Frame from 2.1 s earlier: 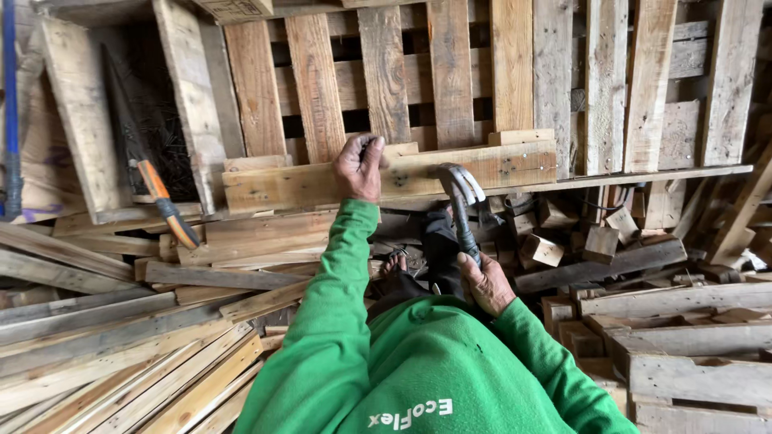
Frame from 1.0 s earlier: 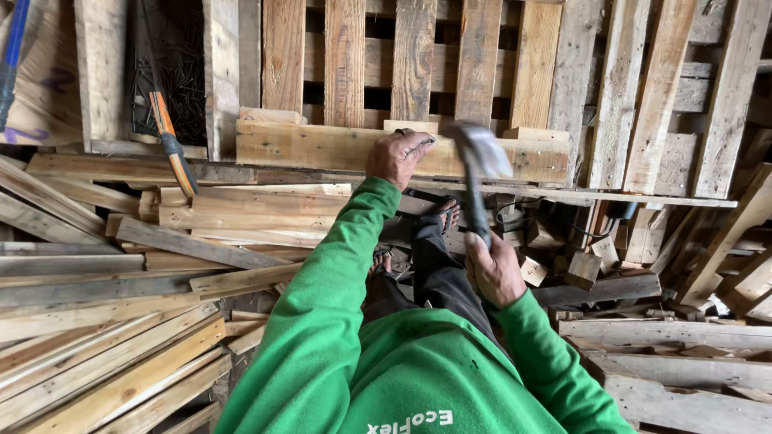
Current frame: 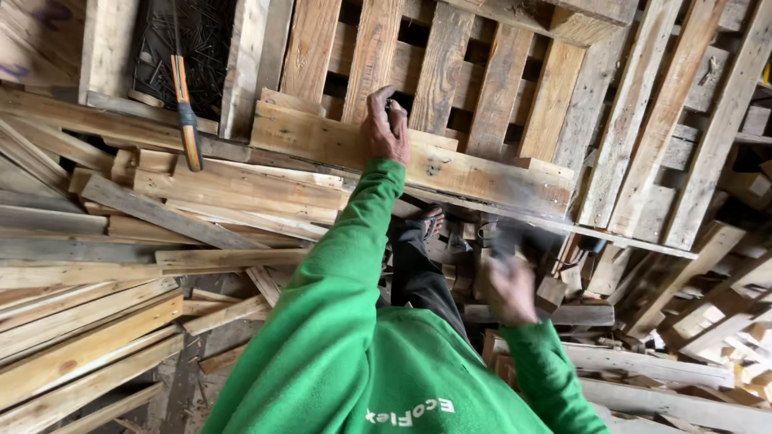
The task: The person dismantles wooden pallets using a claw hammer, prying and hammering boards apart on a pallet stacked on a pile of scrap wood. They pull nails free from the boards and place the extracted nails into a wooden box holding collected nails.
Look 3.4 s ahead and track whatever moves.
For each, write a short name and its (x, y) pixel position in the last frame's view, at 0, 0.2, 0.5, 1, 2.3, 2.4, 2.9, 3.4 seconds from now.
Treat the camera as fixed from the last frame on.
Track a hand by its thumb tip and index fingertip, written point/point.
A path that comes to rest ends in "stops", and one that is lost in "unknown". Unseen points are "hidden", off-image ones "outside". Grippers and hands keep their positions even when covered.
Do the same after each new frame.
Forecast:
claw hammer: (511, 227) (612, 178) (616, 246) (487, 211) (658, 201) (688, 314) hidden hidden
left hand: (396, 99)/(392, 86) (399, 97)/(395, 89) (402, 99)/(396, 97) (371, 131)/(379, 138) (399, 127)/(399, 127) (382, 105)/(383, 104) (375, 101)/(373, 96) (379, 103)/(372, 94)
right hand: (512, 258)/(500, 262) (597, 258)/(570, 262) (537, 251)/(524, 259) (472, 250)/(469, 260) (567, 287)/(537, 265) (630, 323)/(574, 277) (731, 306)/(663, 284) (743, 296)/(668, 284)

